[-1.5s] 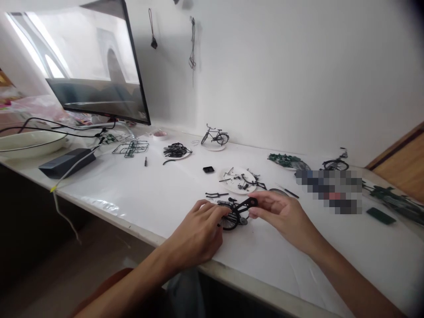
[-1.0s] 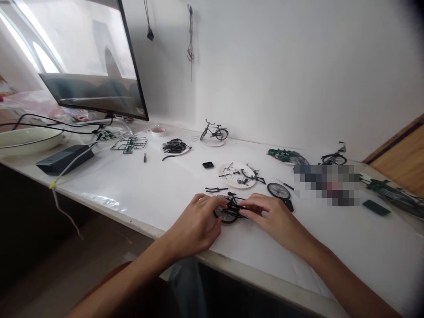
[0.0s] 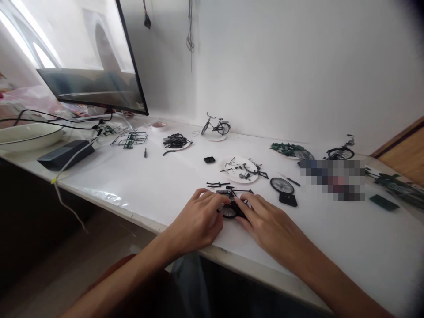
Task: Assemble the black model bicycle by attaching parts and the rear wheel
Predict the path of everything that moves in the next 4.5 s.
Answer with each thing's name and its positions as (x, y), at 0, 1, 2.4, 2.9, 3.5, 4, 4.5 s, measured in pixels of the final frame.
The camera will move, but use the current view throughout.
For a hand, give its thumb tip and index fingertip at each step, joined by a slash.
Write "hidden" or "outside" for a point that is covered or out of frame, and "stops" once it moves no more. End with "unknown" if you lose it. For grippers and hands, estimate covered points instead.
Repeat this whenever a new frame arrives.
black model chain guard: (237, 208) (261, 212) (234, 205) (231, 207) stops
left hand: (220, 214)/(233, 205) (219, 216)/(232, 206) (219, 204)/(225, 196) (230, 222)/(236, 199) (226, 220)/(229, 194) (231, 225)/(227, 201) (231, 227)/(224, 189)
right hand: (239, 216)/(234, 201) (264, 213)/(258, 206) (238, 209)/(233, 204) (236, 213)/(229, 209) (236, 212)/(230, 210) stops

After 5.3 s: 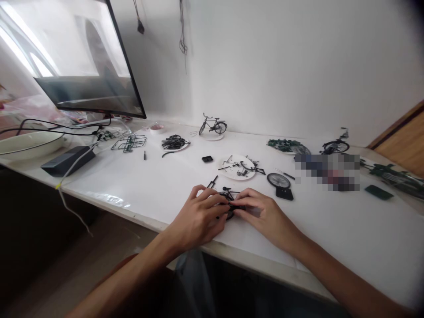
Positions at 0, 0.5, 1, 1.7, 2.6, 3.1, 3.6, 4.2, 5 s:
left hand: (227, 216)/(234, 213) (227, 218)/(235, 212) (227, 222)/(238, 215) (226, 221)/(237, 213) (221, 223)/(234, 214) unknown
right hand: (236, 209)/(230, 206) (239, 210)/(236, 205) (250, 167)/(245, 168) (239, 168)/(235, 173) (237, 169)/(231, 171) (237, 170)/(233, 170) (238, 169)/(234, 170) (242, 165)/(240, 165) (239, 165)/(237, 170)

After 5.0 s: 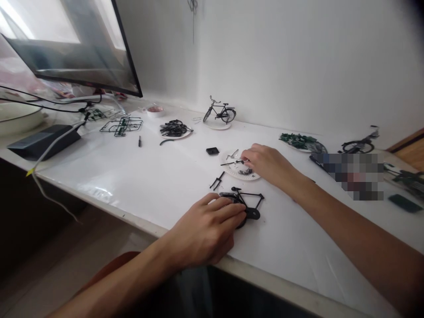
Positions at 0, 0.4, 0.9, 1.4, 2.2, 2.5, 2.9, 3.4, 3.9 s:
small black-handled screwdriver: (304, 176) (304, 176) (304, 176) (304, 176) (304, 176) (304, 176) (304, 176) (304, 176) (326, 171)
right hand: (250, 161)/(248, 166) (252, 167)/(254, 170) (253, 210)/(254, 210) (255, 217)/(247, 215) (260, 225)/(250, 218) (259, 226)/(247, 217) (261, 231)/(247, 223) (311, 169)/(312, 170) (321, 161)/(321, 162)

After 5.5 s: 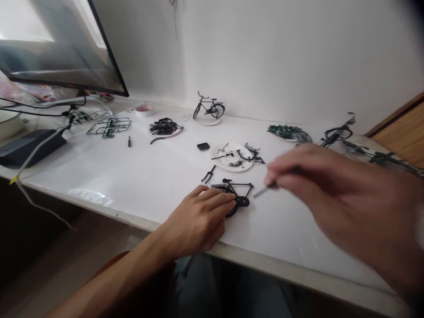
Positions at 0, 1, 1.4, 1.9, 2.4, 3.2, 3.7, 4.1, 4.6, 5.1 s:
small black-handled screwdriver: (273, 184) (251, 182) (251, 183) (243, 188) (248, 187) (242, 190) (244, 187) (247, 185) (246, 189) (248, 185)
right hand: (272, 187)/(258, 188) (248, 182)/(247, 182) (248, 184)/(245, 171) (248, 193)/(237, 176) (247, 190)/(239, 175) (249, 188)/(237, 177) (244, 185)/(240, 185) (246, 186)/(244, 180) (240, 191)/(242, 191) (245, 188)/(240, 180)

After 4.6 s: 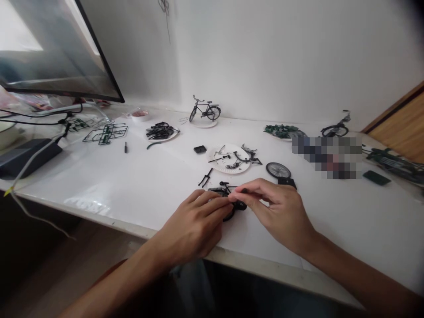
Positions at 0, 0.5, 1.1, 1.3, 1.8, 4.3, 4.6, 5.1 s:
small black-handled screwdriver: (242, 192) (243, 188) (246, 184) (246, 186) (242, 191) (246, 191) (247, 189) (266, 170)
right hand: (236, 194)/(237, 194) (240, 191)/(235, 183) (246, 187)/(240, 186) (244, 188)/(239, 186) (243, 189)/(232, 187) (246, 191)/(236, 191) (245, 189)/(238, 195) (262, 175)/(255, 186)

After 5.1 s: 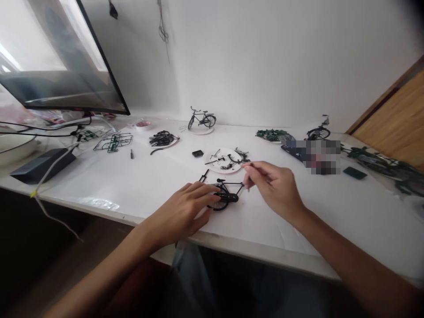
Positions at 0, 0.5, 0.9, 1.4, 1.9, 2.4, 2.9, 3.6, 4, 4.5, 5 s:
black model bicycle frame with rear wheel: (223, 193) (219, 194) (220, 181) (216, 183) (217, 181) (221, 190) (220, 188) (221, 193) (230, 183) (223, 192) (225, 197)
black model chain guard: (230, 198) (228, 196) (231, 184) (224, 185) (226, 187) hidden hidden hidden (218, 178) (212, 187) (212, 193)
small black-handled screwdriver: (249, 166) hidden hidden hidden hidden hidden hidden (242, 181) hidden hidden hidden
left hand: (212, 210)/(224, 202) (202, 196)/(205, 194) (203, 186)/(197, 168) (209, 194)/(207, 185) (210, 191)/(207, 183) (209, 195)/(210, 184) (211, 193)/(210, 184) (210, 201)/(220, 192) (213, 201)/(215, 187) (208, 191)/(208, 186) (206, 187)/(210, 188)
right hand: (246, 171)/(243, 180) (229, 197)/(226, 189) (233, 187)/(228, 182) (230, 190)/(235, 191) (225, 190)/(227, 180) (226, 194)/(222, 184) (227, 191)/(232, 182) (224, 222)/(211, 199) (224, 190)/(223, 190) (218, 198)/(221, 201) (218, 201)/(228, 210)

